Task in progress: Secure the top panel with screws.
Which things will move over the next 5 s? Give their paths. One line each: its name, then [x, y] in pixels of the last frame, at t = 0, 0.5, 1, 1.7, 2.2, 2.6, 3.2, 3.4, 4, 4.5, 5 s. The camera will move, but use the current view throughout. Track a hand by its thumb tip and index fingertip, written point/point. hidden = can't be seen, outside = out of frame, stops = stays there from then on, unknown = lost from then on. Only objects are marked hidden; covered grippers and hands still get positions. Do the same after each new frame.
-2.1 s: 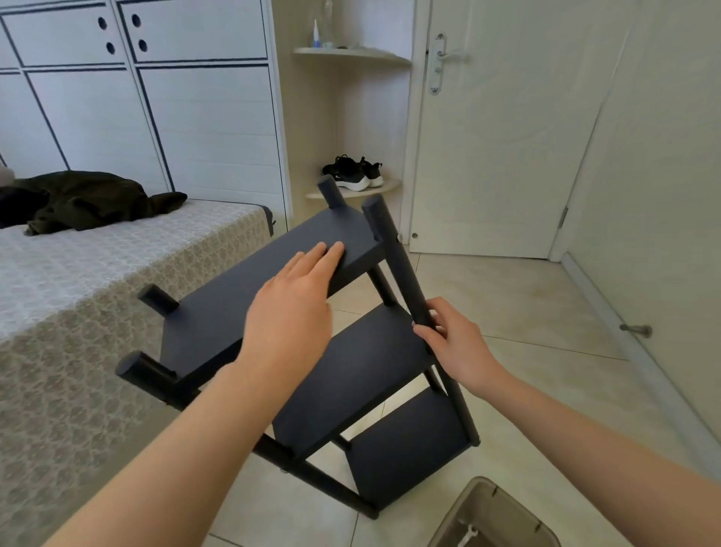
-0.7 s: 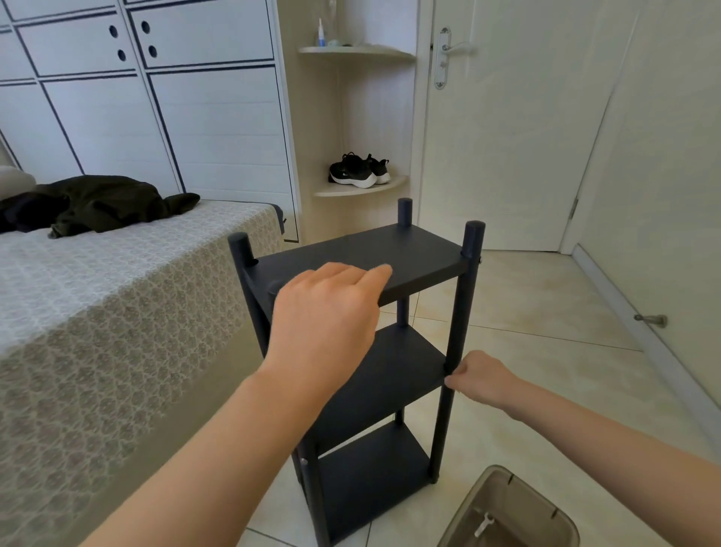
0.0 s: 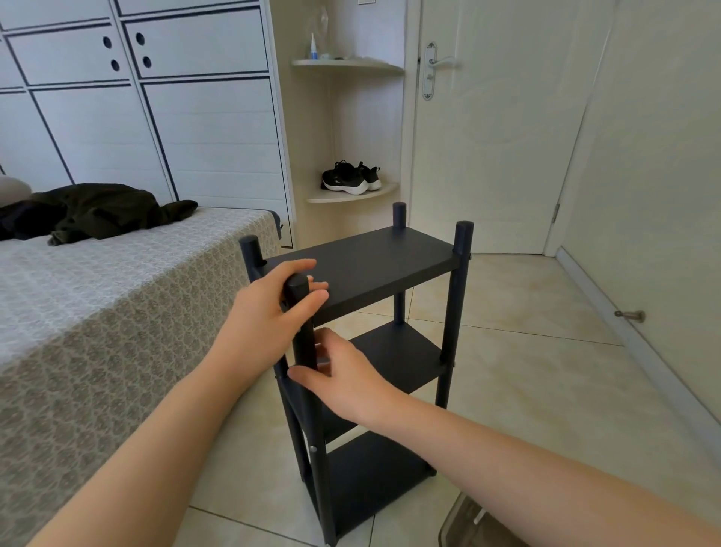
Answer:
black three-tier shelf rack: [366, 370] [378, 365] [401, 371] [424, 373] [419, 377] [435, 374] [454, 358] [452, 361] [444, 366] [434, 366] [431, 365]
left hand: [320, 291]/[316, 258] [373, 290]/[363, 288] [326, 286]/[322, 238] [385, 323]/[387, 312] [433, 337]/[429, 335] [492, 336]/[483, 339] [530, 323]/[501, 310] [524, 327]/[499, 314] [479, 288]/[492, 310] [474, 286]/[488, 305] [475, 288]/[489, 305]
right hand: [289, 362]/[295, 338] [346, 365]/[337, 338] [426, 367]/[411, 346] [482, 342]/[474, 317] [505, 324]/[501, 313] [528, 332]/[522, 303] [487, 363]/[483, 358] [491, 368]/[486, 365] [491, 364]/[489, 378] [486, 368]/[484, 363] [510, 470]/[511, 467]

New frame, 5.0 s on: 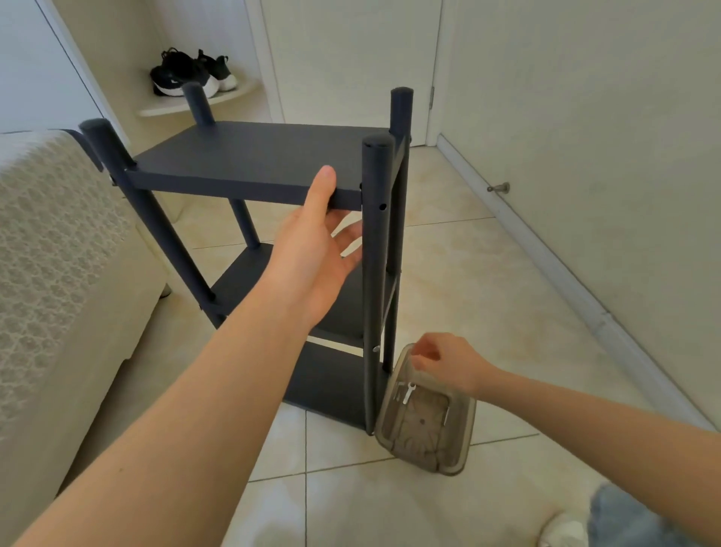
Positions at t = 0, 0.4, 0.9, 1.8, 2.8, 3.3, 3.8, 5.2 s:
black three-tier shelf rack: [302, 282] [300, 281] [306, 280] [324, 267] [324, 269] [318, 277] [315, 279] [302, 279]
translucent brown plastic bin: [427, 414] [427, 400] [444, 412] [451, 400] stops
silver screw: [445, 416] [445, 416] hidden hidden hidden [423, 375] [418, 259] [392, 210]
left hand: [333, 175]/[356, 194] [333, 175]/[357, 192] [334, 174]/[361, 188] [334, 176]/[368, 191] [333, 175]/[372, 188] [326, 175]/[360, 193] [335, 174]/[364, 198] [332, 182]/[355, 207]
right hand: [411, 356]/[412, 352] [400, 452]/[405, 446] [451, 474]/[441, 470] [444, 411]/[440, 406] [443, 408]/[435, 403] [427, 371]/[427, 369] [420, 275]/[427, 268] [384, 222]/[395, 219]

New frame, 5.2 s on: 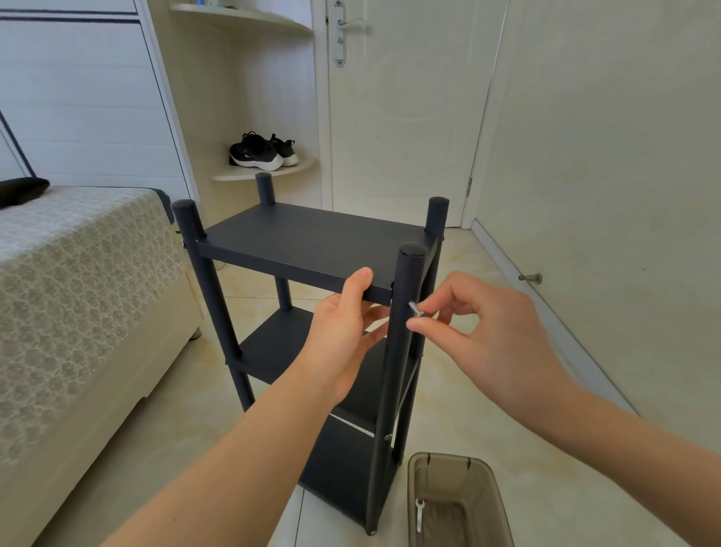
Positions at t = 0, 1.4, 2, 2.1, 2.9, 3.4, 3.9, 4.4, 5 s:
left hand: [365, 271]/[383, 295] [362, 267]/[379, 291] [363, 265]/[378, 285] [362, 264]/[378, 285] [363, 266]/[388, 288] [363, 266]/[375, 304] [422, 299]/[406, 260] [416, 293]/[415, 256] [414, 293]/[404, 261]
right hand: [408, 318]/[418, 317] [400, 309]/[415, 309] [397, 303]/[417, 307] [396, 307]/[416, 307] [410, 296]/[415, 294] [405, 300]/[397, 256] [412, 297]/[397, 261] [408, 260]/[386, 272] [427, 275]/[415, 286]

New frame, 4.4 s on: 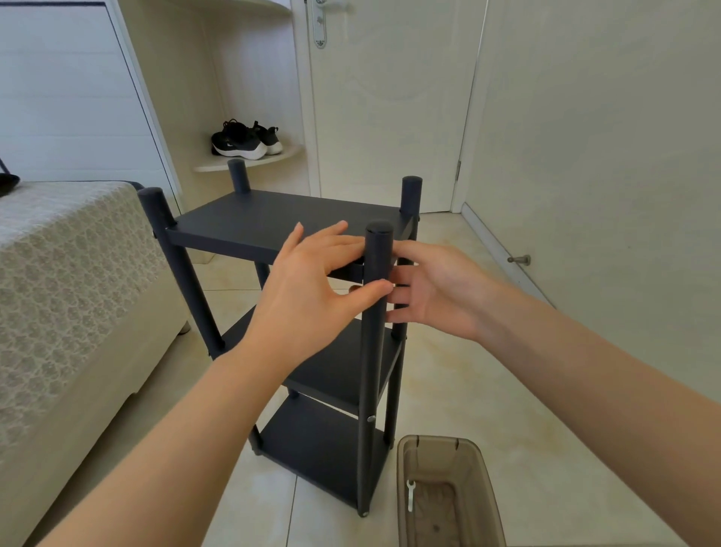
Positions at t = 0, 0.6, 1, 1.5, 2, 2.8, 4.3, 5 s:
black three-tier shelf rack: [310, 341] [310, 341] [310, 344] [326, 344] [336, 347] [339, 343] [269, 336] [176, 332]
translucent brown plastic bin: [447, 496] [447, 496] [447, 496] [447, 496] [447, 496] [487, 484] [457, 475] [457, 475]
left hand: [387, 277]/[386, 239] [384, 277]/[376, 245] [382, 273]/[372, 251] [380, 270]/[362, 263] [380, 268]/[363, 265] [378, 268]/[364, 268] [320, 213]/[321, 199] [136, 164]/[119, 151]
right hand: [380, 244]/[360, 257] [401, 258]/[392, 270] [439, 394]/[438, 402] [437, 543]/[441, 539] outside/[450, 545] [484, 488]/[480, 493] [331, 279]/[322, 283] [217, 225]/[215, 232]

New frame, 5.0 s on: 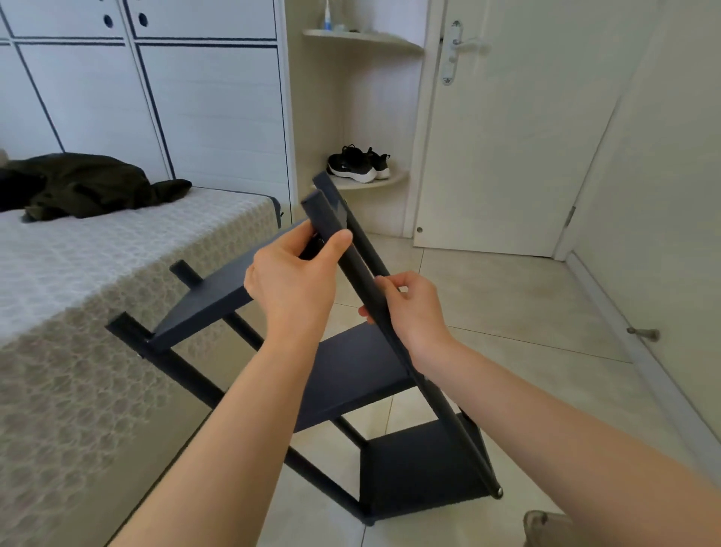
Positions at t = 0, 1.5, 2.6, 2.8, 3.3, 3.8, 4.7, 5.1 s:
black three-tier shelf rack: [344, 372] [385, 435] [361, 465] [356, 461] [346, 456] [339, 454] [333, 452] [334, 451]
left hand: [350, 222]/[349, 215] [271, 432]/[264, 423] [247, 507]/[237, 491] [249, 503]/[237, 492] [254, 501]/[225, 504] [252, 508]/[231, 500] [249, 518]/[234, 511] [253, 515]/[231, 495]
right hand: [381, 272]/[377, 278] [333, 399]/[336, 399] [304, 449]/[305, 449] [283, 425]/[286, 426] [238, 397]/[246, 401] [240, 395]/[245, 398] [240, 401]/[245, 406] [238, 401]/[245, 406]

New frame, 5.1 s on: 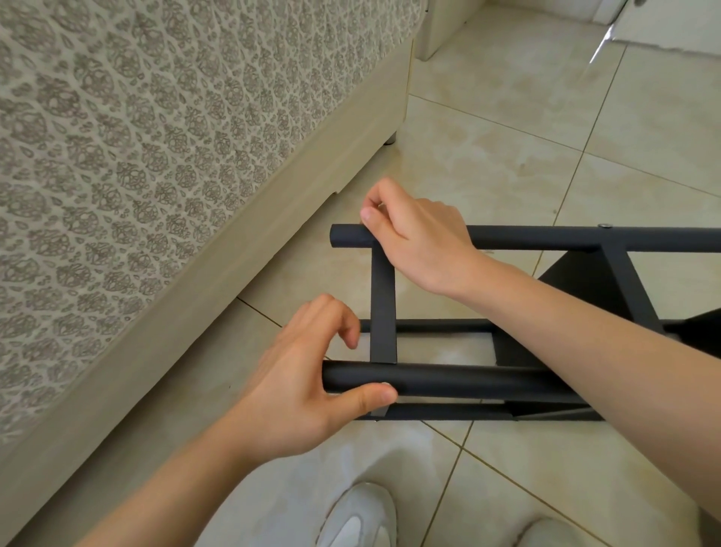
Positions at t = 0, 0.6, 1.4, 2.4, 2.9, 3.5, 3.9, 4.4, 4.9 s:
black three-tier shelf rack: [558, 329] [556, 327] [553, 322] [546, 324] stops
left hand: [394, 390]/[356, 347] [397, 374]/[398, 305] [399, 373]/[397, 311] stops
right hand: [365, 202]/[373, 214] [366, 199]/[371, 207] [405, 345]/[394, 346] [390, 360]/[385, 373] [388, 363]/[381, 377] [385, 362]/[378, 376] [386, 362]/[380, 378] [390, 363]/[385, 377] [384, 364]/[377, 377]

